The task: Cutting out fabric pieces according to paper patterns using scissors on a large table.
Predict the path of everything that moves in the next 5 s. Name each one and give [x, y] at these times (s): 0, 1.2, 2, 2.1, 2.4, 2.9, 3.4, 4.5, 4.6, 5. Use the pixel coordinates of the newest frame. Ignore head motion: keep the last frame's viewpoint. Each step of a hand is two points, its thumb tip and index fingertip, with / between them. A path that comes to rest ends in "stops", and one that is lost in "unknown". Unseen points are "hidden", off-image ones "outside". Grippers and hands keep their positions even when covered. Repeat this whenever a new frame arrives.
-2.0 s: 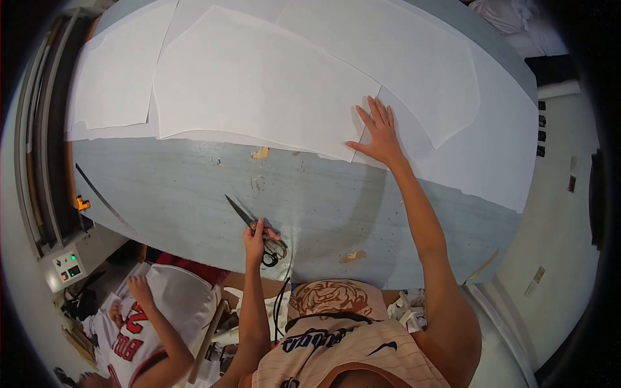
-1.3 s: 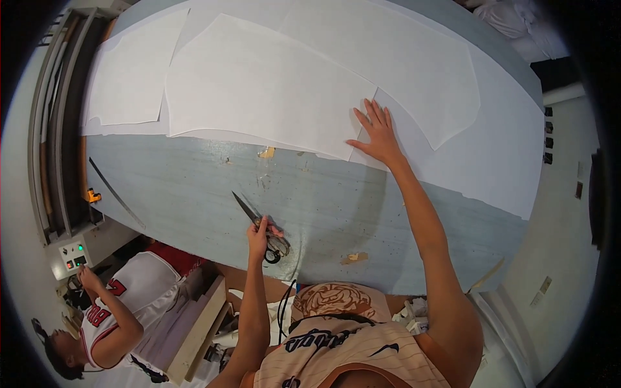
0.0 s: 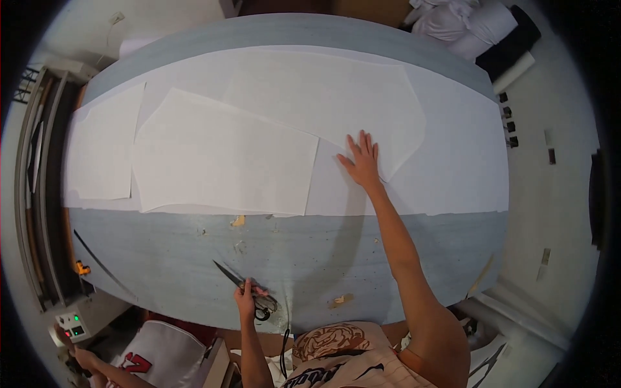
large black-handled scissors: [246, 289] [250, 287] [248, 285] [246, 285] [249, 282] [248, 282] [270, 277] [452, 311] [462, 336] [450, 376]
left hand: [248, 279]/[255, 286] [254, 281]/[261, 288] [250, 277]/[257, 284] [249, 277]/[256, 283] [252, 275]/[260, 282] [255, 274]/[261, 281] [276, 270]/[274, 274] [449, 318]/[448, 313] [463, 339]/[461, 336] [458, 378]/[455, 376]
right hand: [341, 156]/[351, 136] [338, 162]/[347, 138] [295, 187]/[295, 158] [291, 187]/[290, 159] [295, 189]/[294, 160] [321, 197]/[327, 175] [360, 310]/[361, 296] [430, 357]/[432, 352] [444, 357]/[448, 353] [448, 377]/[447, 376]

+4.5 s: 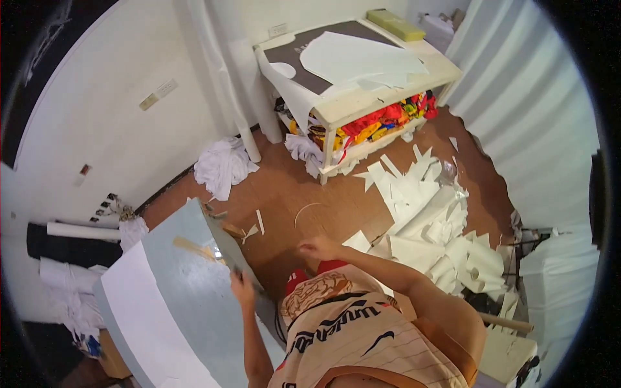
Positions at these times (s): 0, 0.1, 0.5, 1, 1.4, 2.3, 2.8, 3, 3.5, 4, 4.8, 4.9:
large black-handled scissors: [238, 275] [251, 238] [326, 157] [392, 94] [375, 86] [352, 81] [320, 96] [322, 62] [365, 36] [376, 52] [390, 79] [385, 88]
camouflage-print pattern sheet with white back: [359, 58] [359, 58] [359, 58] [348, 45] [355, 47] [327, 66] [291, 83] [253, 76] [316, 49] [333, 64] [338, 64] [340, 66]
left hand: [246, 270]/[244, 270] [254, 230]/[253, 231] [324, 128]/[325, 134] [315, 77]/[317, 81] [329, 81]/[326, 84] [288, 119]/[285, 121] [240, 117]/[232, 116] [207, 59]/[203, 61] [312, 75]/[300, 83] [353, 84]/[354, 86] [351, 94]/[350, 97] [353, 95]/[352, 98]
right hand: [306, 249]/[301, 243] [291, 242]/[285, 236] [329, 165]/[329, 163] [389, 108]/[391, 109] [375, 97]/[380, 99] [359, 97]/[365, 91] [340, 101]/[335, 96] [324, 72]/[326, 70] [364, 43]/[365, 44] [371, 57]/[371, 59] [396, 83]/[400, 89] [391, 91]/[396, 99]

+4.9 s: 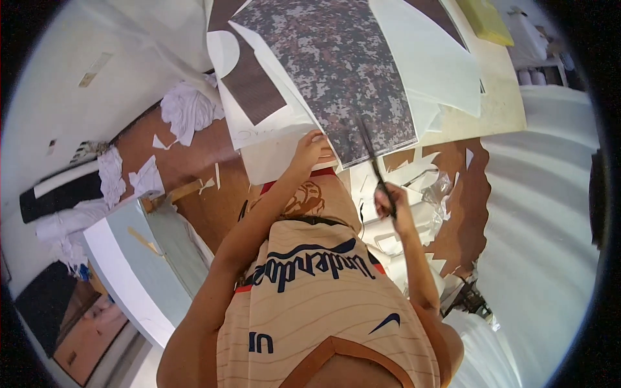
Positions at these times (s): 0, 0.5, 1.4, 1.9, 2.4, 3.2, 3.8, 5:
large black-handled scissors: [376, 170] [353, 189] [348, 179] [345, 173] [333, 147] [318, 113] [279, 55] [233, 54]
camouflage-print pattern sheet with white back: [335, 73] [348, 79] [349, 82] [351, 80] [349, 74] [341, 62] [332, 46] [304, 51]
thin white paper strip: hidden hidden hidden hidden hidden hidden [295, 88] [272, 100]
left hand: [327, 138]/[329, 135] [336, 166]/[340, 147] [342, 175]/[346, 174] [340, 176]/[344, 176] [337, 178]/[343, 174] [343, 180]/[341, 182] [345, 182]/[343, 183] [349, 185]/[347, 185]
right hand: [378, 189]/[379, 199] [359, 209]/[362, 222] [346, 201]/[354, 206] [339, 194]/[352, 200] [331, 170]/[338, 175] [311, 128]/[327, 136] [272, 71]/[288, 80] [237, 66]/[256, 57]

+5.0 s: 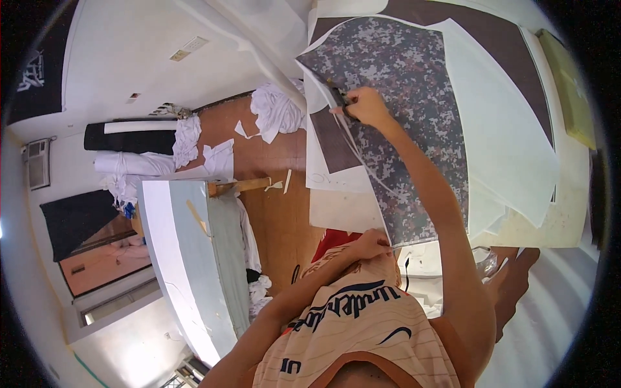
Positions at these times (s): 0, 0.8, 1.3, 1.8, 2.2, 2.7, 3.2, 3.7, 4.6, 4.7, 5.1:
large black-handled scissors: [336, 95] [342, 157] [369, 179] [381, 205] [377, 204] [365, 200] [360, 194] [359, 188] [347, 151] [347, 147] [338, 135]
camouflage-print pattern sheet with white back: [400, 116] [390, 124] [377, 126] [375, 130] [374, 125] [373, 127] [375, 125] [373, 124] [365, 114] stops
thin white paper strip: [357, 153] [314, 133] hidden hidden hidden hidden hidden hidden hidden hidden hidden
curved white paper strip: hidden hidden hidden [325, 123] [323, 127] [327, 140] [326, 139] [325, 139] stops
left hand: [391, 249]/[390, 248] [400, 260]/[401, 252] [312, 156]/[315, 161] [331, 120]/[330, 123] [327, 124]/[317, 118] [333, 136]/[334, 145] [328, 142]/[330, 146] [327, 142]/[329, 150] [328, 142]/[326, 151] [327, 142]/[325, 152] [325, 146]/[320, 154]
right hand: [336, 110]/[355, 105] [340, 183]/[358, 176] [364, 212]/[379, 207] [376, 227]/[386, 236] [380, 225]/[386, 231] [372, 216]/[372, 227] [361, 204]/[363, 215] [356, 209]/[369, 215] [344, 167]/[356, 170] [343, 163]/[357, 166] [333, 150]/[352, 154]

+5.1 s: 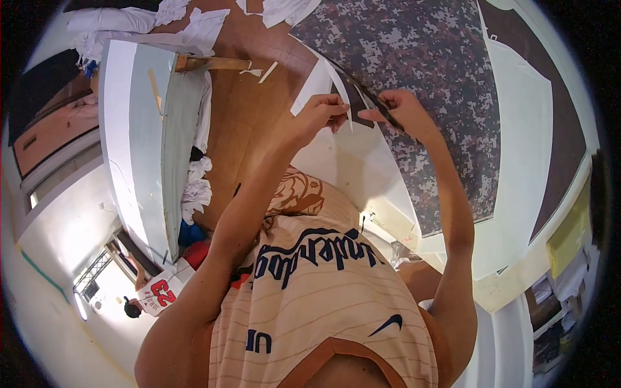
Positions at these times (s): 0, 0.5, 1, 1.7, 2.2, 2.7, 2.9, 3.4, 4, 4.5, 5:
large black-handled scissors: [369, 94] [362, 90] [362, 95] [349, 120] [441, 141] [432, 98] [451, 199] [454, 150] [454, 153] [463, 158] [475, 180]
camouflage-print pattern sheet with white back: [422, 82] [412, 78] [412, 72] [419, 79] [417, 72] [401, 46] [437, 136] [417, 80] [412, 87] [422, 72] [422, 72]
curved white paper strip: [343, 95] hidden hidden hidden hidden hidden hidden hidden [321, 93] stops
left hand: [348, 105]/[342, 115] [326, 98]/[325, 108] [317, 20]/[321, 26] [323, 23]/[328, 27] [300, 52]/[305, 49] [217, 28]/[222, 27] [322, 72]/[325, 72] [315, 37]/[325, 38] [303, 37]/[318, 45] [295, 25]/[310, 25] [309, 108]/[310, 110]
right hand: [363, 115]/[385, 118] [354, 116]/[381, 114] [360, 124]/[385, 121] [348, 158]/[370, 157] [411, 150]/[428, 163] [410, 107]/[431, 117] [433, 184]/[449, 195] [426, 159]/[444, 170] [426, 159]/[444, 172] [434, 160]/[455, 176] [433, 198]/[437, 187]

